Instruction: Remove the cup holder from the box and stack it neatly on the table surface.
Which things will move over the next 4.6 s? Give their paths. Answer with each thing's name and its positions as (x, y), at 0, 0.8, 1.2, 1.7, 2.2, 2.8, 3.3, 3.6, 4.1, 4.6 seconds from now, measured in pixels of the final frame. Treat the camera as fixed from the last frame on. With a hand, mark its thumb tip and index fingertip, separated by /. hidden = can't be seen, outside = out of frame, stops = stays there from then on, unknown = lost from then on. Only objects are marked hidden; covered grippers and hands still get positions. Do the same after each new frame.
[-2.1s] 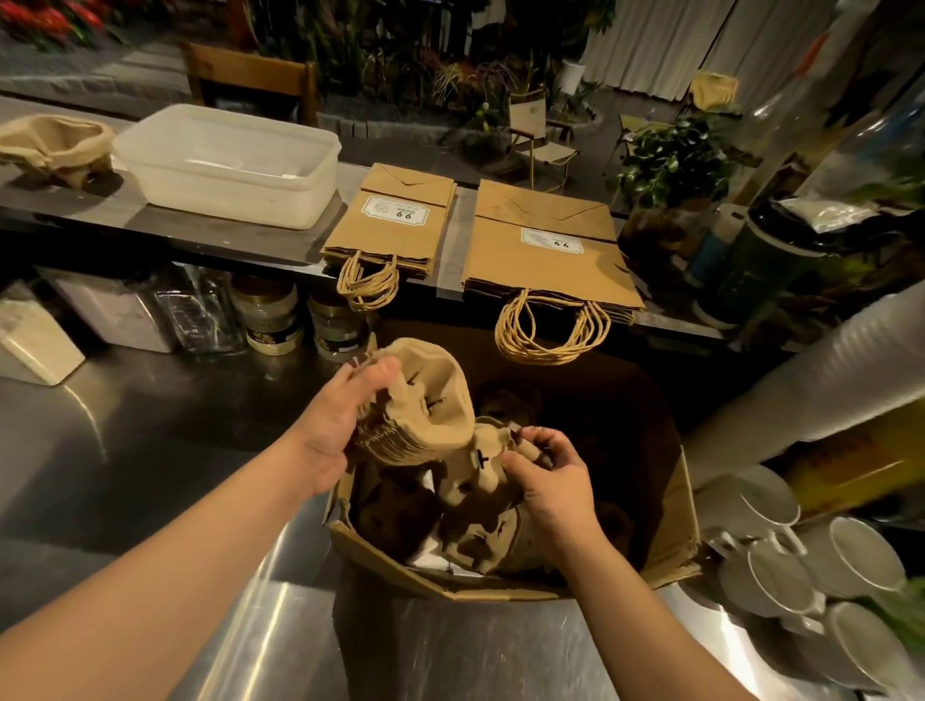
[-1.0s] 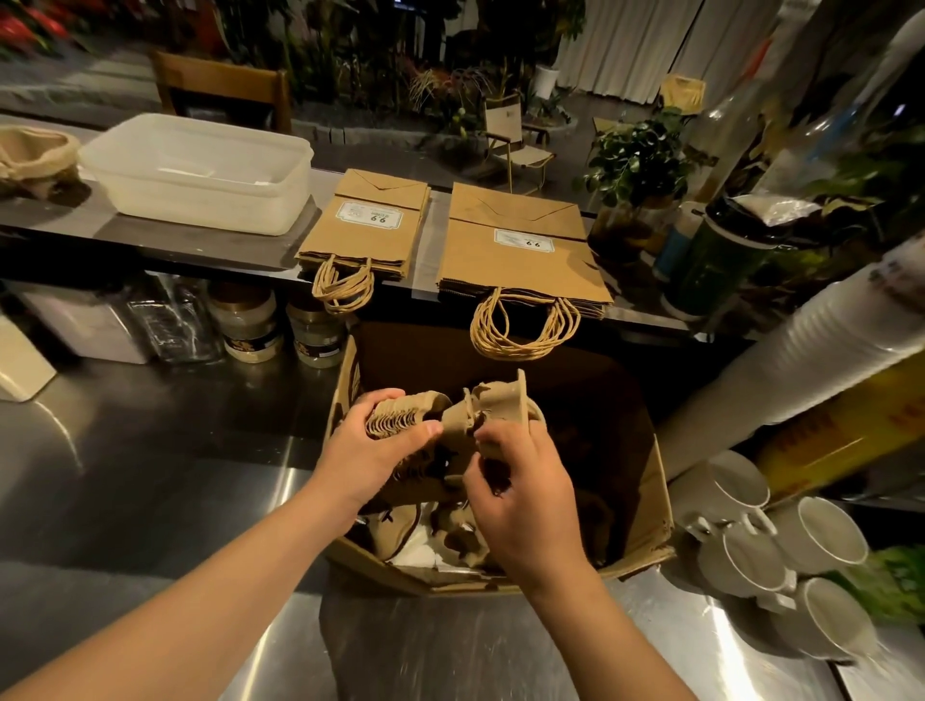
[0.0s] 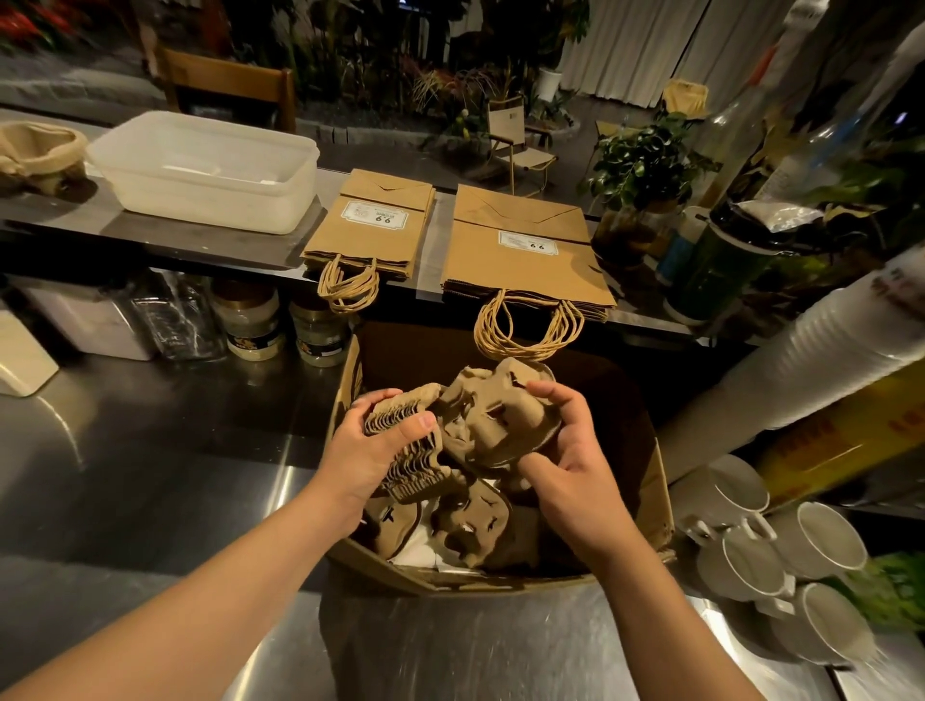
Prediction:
stack of pulp cup holders: (410, 445) (427, 459) (428, 461) (431, 486) (425, 440) (406, 417) (383, 386) (388, 386) stops
brown pulp cup holder: (499, 415) (528, 445) (525, 451) (502, 475) (501, 403) (432, 411) hidden hidden hidden hidden
brown pulp cup holder: (470, 522) (470, 522) (470, 522) (470, 522) (470, 522) (470, 522) (468, 522) (475, 495) (401, 504) (397, 512)
left hand: (427, 425)/(406, 390) (446, 449)/(427, 400) (445, 446)/(433, 404) (451, 433)/(457, 442) (418, 403)/(427, 397) (408, 379)/(408, 361) (367, 355)/(375, 350) (365, 354)/(373, 349) (365, 352)/(372, 348) (378, 358)/(376, 350)
right hand: (505, 452)/(525, 384) (574, 431)/(554, 424) (545, 426)/(529, 416) (474, 423)/(487, 421) (501, 406)/(510, 369) (458, 385)/(450, 373) (452, 517)/(468, 518) (465, 459)/(481, 467) (398, 468)/(403, 485) (403, 487)/(412, 505)

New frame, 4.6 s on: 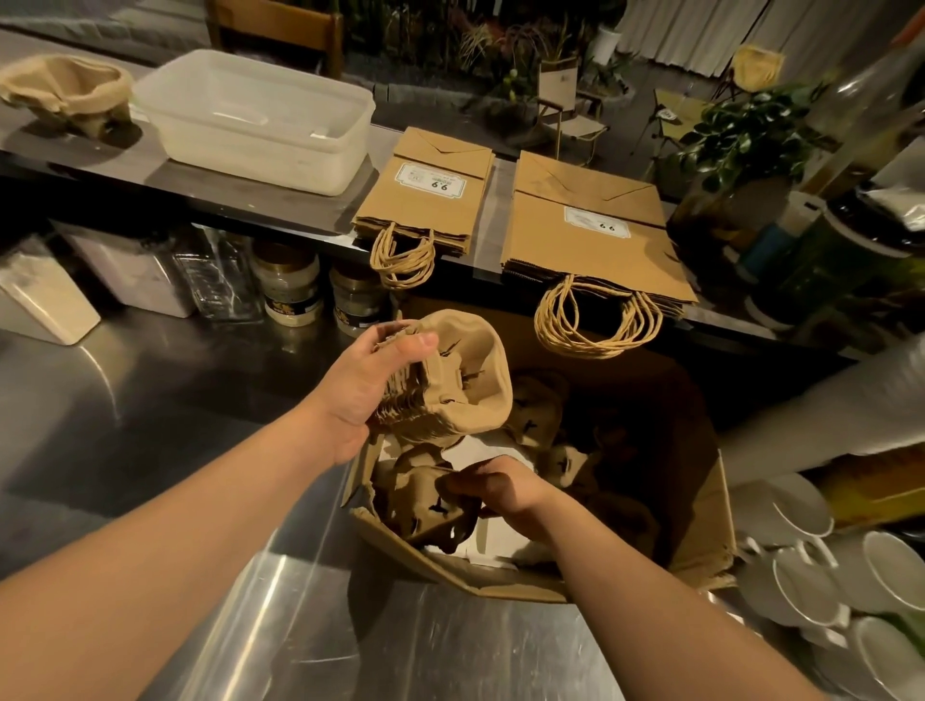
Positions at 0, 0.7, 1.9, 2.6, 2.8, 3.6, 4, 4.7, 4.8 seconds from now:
stack of pulp cup holders: (442, 377) (472, 462) (474, 472) (463, 444) (463, 441) (454, 361) (443, 357) stops
brown pulp cup holder: (437, 503) (630, 448) (558, 397) (544, 410) (546, 413) hidden hidden hidden hidden
brown pulp cup holder: (413, 491) (594, 451) (529, 464) (502, 428) hidden hidden hidden hidden hidden
left hand: (436, 344)/(427, 331) (503, 405)/(473, 404) (498, 421)/(476, 437) (487, 405)/(461, 390) (483, 402)/(464, 388) (431, 332)/(451, 325) (419, 327)/(443, 324) (421, 331)/(428, 326) (423, 333)/(427, 326)
right hand: (442, 476)/(449, 493) (638, 478)/(629, 469) (562, 445)/(577, 391) (505, 456)/(519, 385) (484, 456)/(510, 379) (521, 412)/(528, 406) (439, 444)/(458, 402) (440, 454)/(447, 405) (468, 450)/(462, 407)

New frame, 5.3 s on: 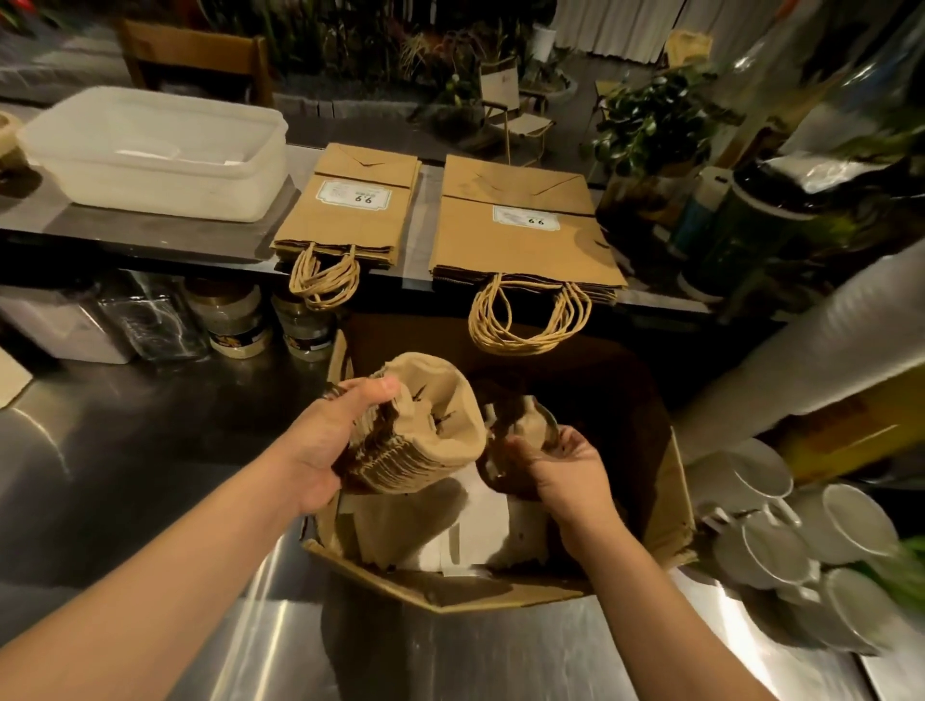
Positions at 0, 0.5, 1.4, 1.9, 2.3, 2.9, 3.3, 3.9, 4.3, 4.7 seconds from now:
stack of pulp cup holders: (412, 425) (446, 486) (454, 453) (441, 445) (442, 452) (448, 490) (453, 497) (453, 496) (456, 491) (452, 483)
brown pulp cup holder: (520, 441) (505, 456) hidden hidden hidden hidden hidden hidden hidden hidden
brown pulp cup holder: (471, 402) (471, 402) (471, 402) (521, 418) (525, 436) (552, 435) (560, 440) (590, 456) (560, 452) (540, 453)
left hand: (405, 382)/(404, 389) (462, 431)/(459, 449) (438, 416)/(450, 430) (410, 404)/(429, 420) (421, 407)/(430, 426) (455, 429)/(445, 466) (457, 435)/(461, 466) (451, 440)/(457, 464) (448, 434)/(448, 451) (439, 425)/(448, 436)
right hand: (506, 439)/(529, 426) (481, 495)/(480, 489) (524, 400)/(542, 394) (486, 423)/(487, 405) (508, 445)/(512, 423) (530, 478)/(550, 442) (527, 506)/(524, 452) (539, 487)/(536, 450) (520, 491)/(514, 459) (512, 495)/(506, 467)

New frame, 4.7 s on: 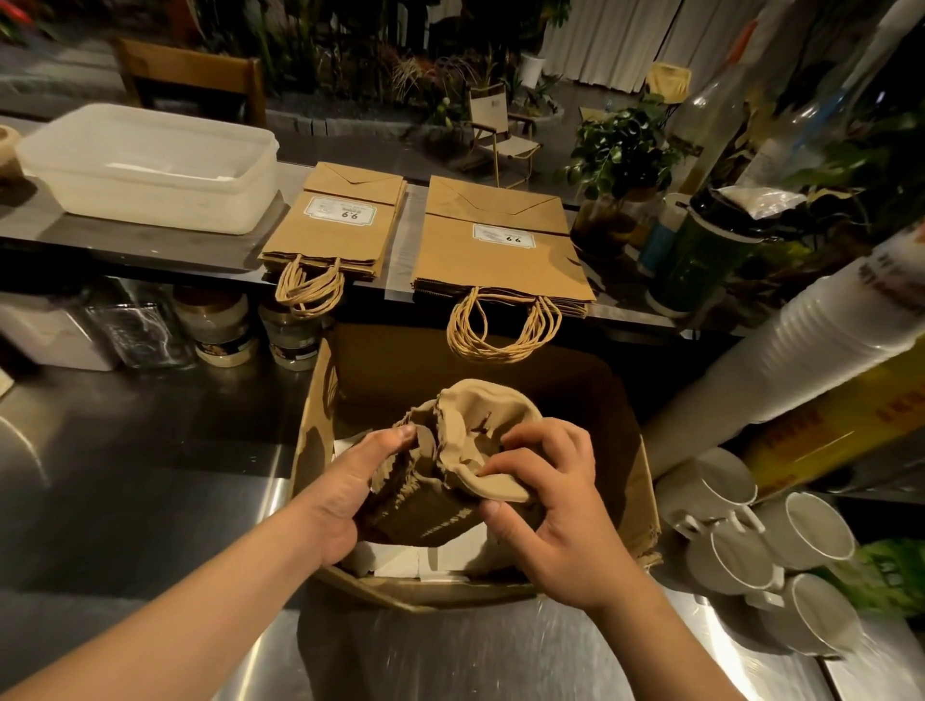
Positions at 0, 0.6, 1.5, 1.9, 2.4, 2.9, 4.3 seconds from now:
stack of pulp cup holders: (426, 484) (439, 478) (434, 439) (432, 441) (435, 461) (431, 476) (420, 471)
brown pulp cup holder: (487, 438) (465, 448) hidden hidden hidden hidden hidden
brown pulp cup holder: hidden hidden (515, 466) (531, 452) (555, 430) (518, 439) (524, 457)
left hand: (414, 428)/(424, 440) (431, 435)/(433, 434) (389, 400)/(425, 416) (392, 400)/(418, 420) (412, 420)/(424, 439) (431, 436)/(429, 446) (434, 441)/(409, 426)
right hand: (480, 493)/(476, 467) (475, 493)/(454, 480) (512, 496)/(514, 448) (513, 459)/(533, 414) (562, 424)/(596, 406) (474, 457)/(525, 444) (561, 426)/(566, 406)

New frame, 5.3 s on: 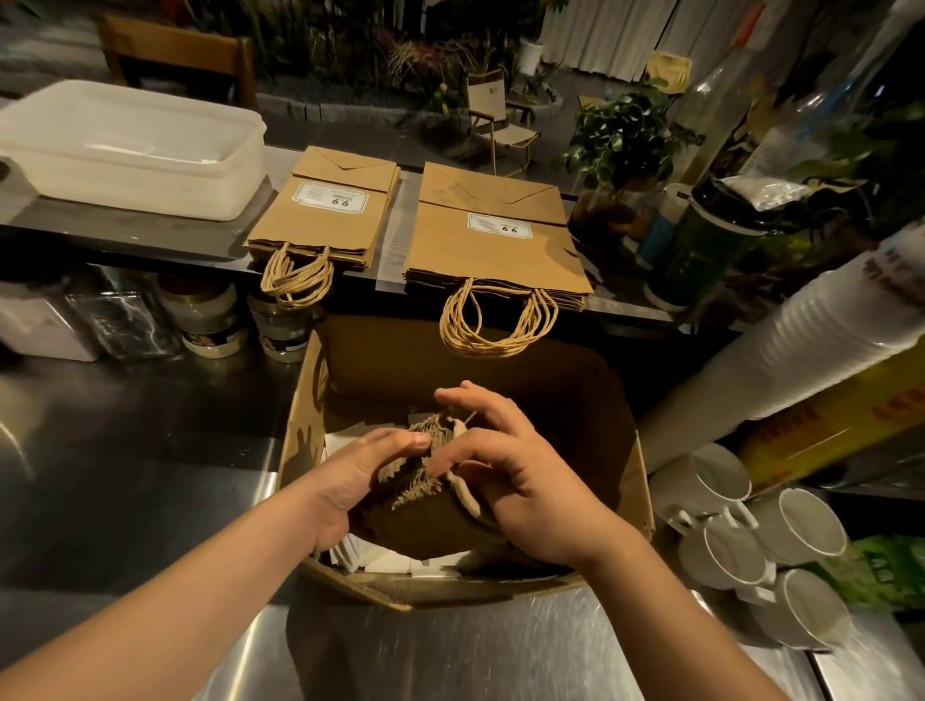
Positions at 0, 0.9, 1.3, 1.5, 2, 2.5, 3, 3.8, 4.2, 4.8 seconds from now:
stack of pulp cup holders: (422, 489) (434, 454) (428, 450) (430, 452) (430, 453) (432, 459) (425, 455) (412, 450) (419, 471) (426, 467)
brown pulp cup holder: hidden (537, 436) (537, 436) (534, 435) (543, 413) (529, 475) (520, 472) (536, 421) (509, 439) (462, 452)
brown pulp cup holder: (542, 519) (542, 519) (542, 519) (542, 519) (542, 519) (542, 519) (550, 523) (590, 522) (598, 562) (562, 545)
left hand: (440, 434)/(428, 437) (407, 414)/(420, 430) (409, 407)/(413, 430) (403, 412)/(416, 431) (406, 412)/(416, 430) (412, 417)/(419, 434) (400, 416)/(413, 431) (391, 424)/(395, 406) (405, 441)/(411, 416) (404, 448)/(395, 415)
right hand: (477, 481)/(425, 466) (526, 427)/(544, 421) (512, 450)/(531, 437) (514, 445)/(532, 437) (528, 423)/(558, 425) (509, 498)/(516, 488) (501, 488)/(515, 484) (570, 426)/(554, 448) (534, 443)/(516, 461) (527, 399)/(523, 452)

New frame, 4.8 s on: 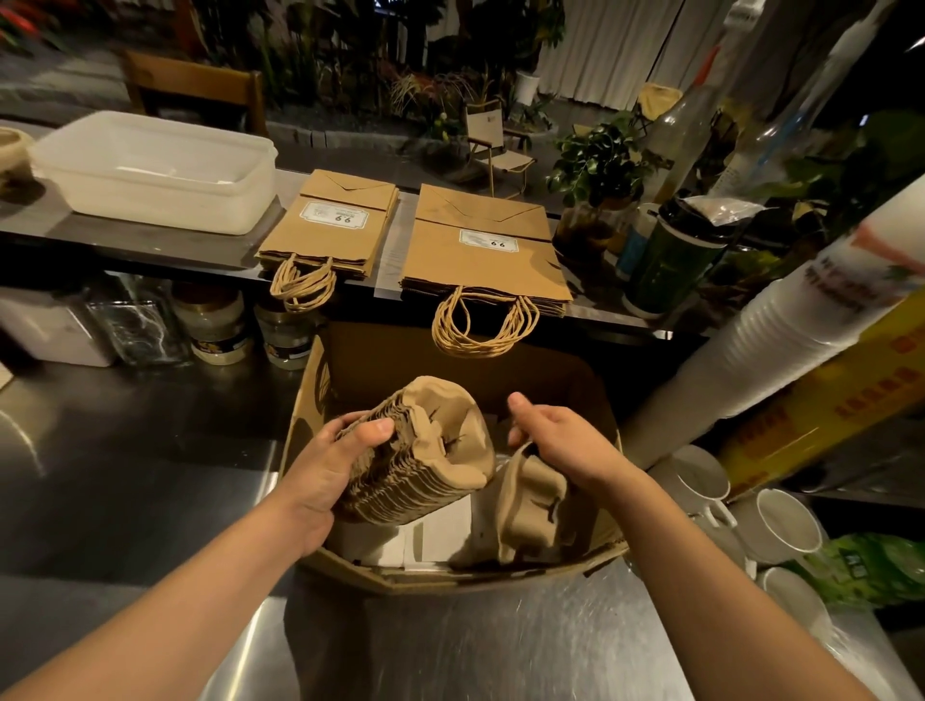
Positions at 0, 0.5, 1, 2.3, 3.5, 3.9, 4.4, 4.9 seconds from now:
stack of pulp cup holders: (416, 452) (397, 448) (396, 464) (403, 445) outside outside outside outside
brown pulp cup holder: (529, 504) (525, 406) (467, 388) hidden hidden hidden hidden hidden
left hand: (395, 429)/(389, 409) (366, 413)/(370, 416) (364, 422)/(389, 434) (359, 397)/(377, 400) outside outside outside outside
right hand: (509, 394)/(506, 443) (580, 349)/(539, 369) (482, 412)/(480, 404) (428, 399)/(415, 415) outside outside outside outside

